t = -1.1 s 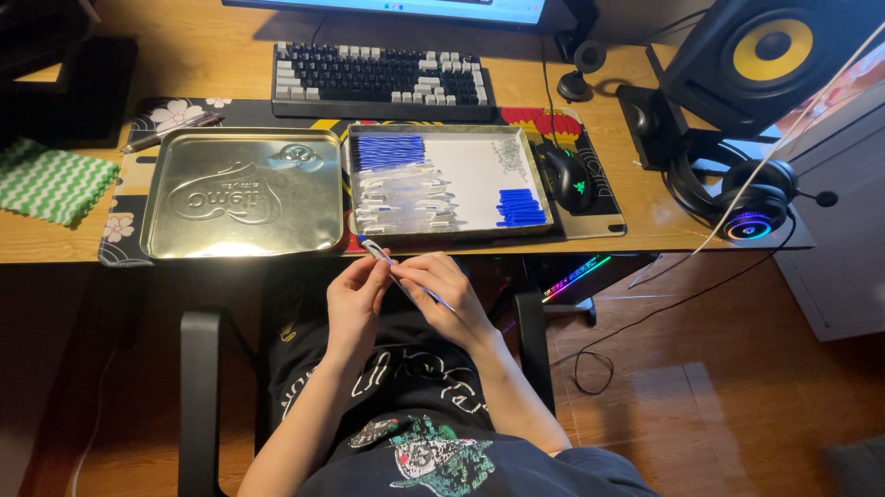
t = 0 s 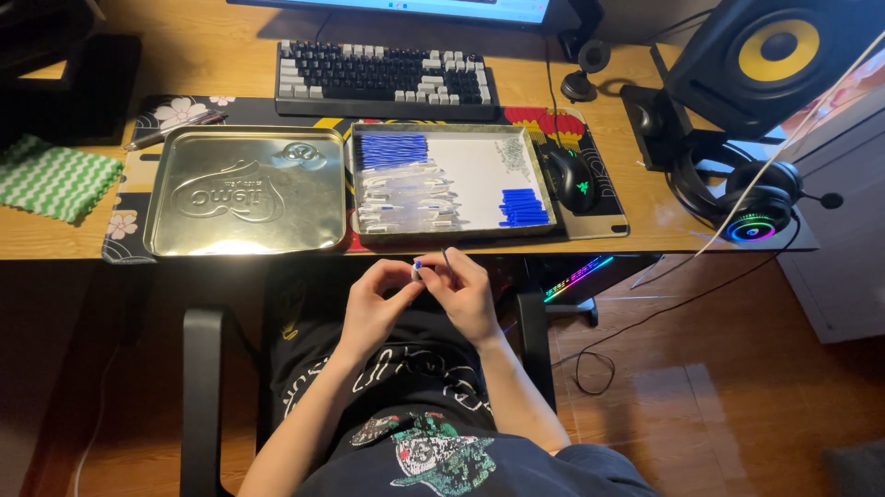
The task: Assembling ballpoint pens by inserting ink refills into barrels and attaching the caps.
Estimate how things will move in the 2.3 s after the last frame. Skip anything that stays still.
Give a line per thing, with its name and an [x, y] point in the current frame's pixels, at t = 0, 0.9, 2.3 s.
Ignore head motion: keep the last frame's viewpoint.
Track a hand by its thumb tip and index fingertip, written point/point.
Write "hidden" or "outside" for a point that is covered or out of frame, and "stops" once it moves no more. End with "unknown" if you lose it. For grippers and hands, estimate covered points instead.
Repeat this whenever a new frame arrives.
clear pen barrel with white clip: [416, 275] [441, 288] [431, 278]
blue pen cap: [418, 265] [452, 270] [512, 208]
thin blue ink refill: [447, 260] [489, 270] [534, 195]
left hand: [425, 285]/[416, 271] [440, 301]/[443, 291] [431, 292]/[435, 282]
right hand: [418, 269]/[416, 258] [459, 263]/[452, 262] [515, 195]/[503, 192]

